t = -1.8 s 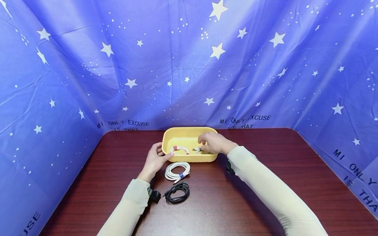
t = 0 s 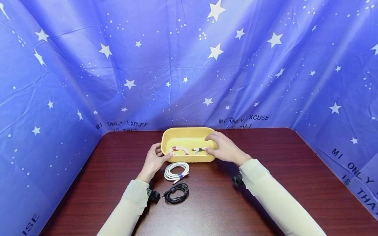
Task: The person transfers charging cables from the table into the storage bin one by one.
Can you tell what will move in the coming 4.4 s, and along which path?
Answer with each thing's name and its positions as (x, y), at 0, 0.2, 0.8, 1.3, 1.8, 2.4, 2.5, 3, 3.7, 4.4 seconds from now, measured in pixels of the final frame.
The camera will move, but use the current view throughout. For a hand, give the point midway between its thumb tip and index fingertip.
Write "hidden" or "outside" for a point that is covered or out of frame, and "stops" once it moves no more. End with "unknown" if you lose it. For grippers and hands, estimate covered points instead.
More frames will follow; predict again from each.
right hand: (210, 146) (212, 145) (218, 144) (222, 144) stops

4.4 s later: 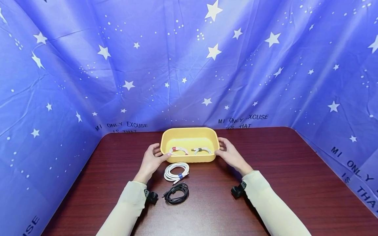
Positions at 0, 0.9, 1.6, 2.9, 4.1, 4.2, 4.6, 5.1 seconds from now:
left hand: (169, 150) (168, 154) (170, 163) (182, 183) (184, 189) stops

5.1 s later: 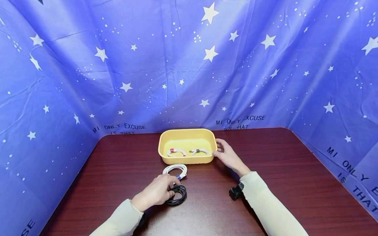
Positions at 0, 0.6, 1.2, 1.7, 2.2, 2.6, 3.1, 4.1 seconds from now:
black coiled cable: (175, 195) (174, 195) (173, 195) (172, 186) (171, 178) (171, 169) (172, 159) (173, 151)
left hand: (181, 191) (179, 190) (178, 188) (176, 182) (175, 173) (175, 164) (176, 155) (179, 147)

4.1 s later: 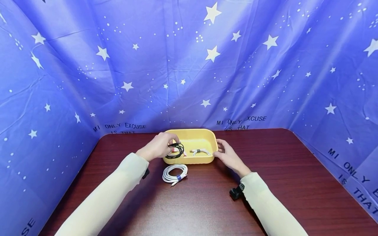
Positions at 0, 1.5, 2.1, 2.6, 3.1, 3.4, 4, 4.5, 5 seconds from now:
black coiled cable: (174, 151) (178, 143) stops
left hand: (180, 147) (184, 138) (183, 138) (186, 139) (185, 139) (184, 140) stops

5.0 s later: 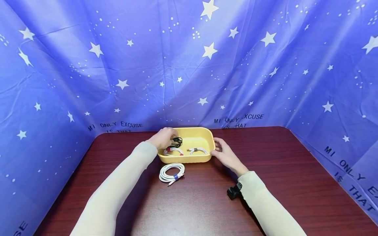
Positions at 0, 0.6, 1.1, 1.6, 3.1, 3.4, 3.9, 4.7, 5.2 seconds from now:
left hand: (179, 139) (177, 141) (176, 145) (176, 150) (172, 167) stops

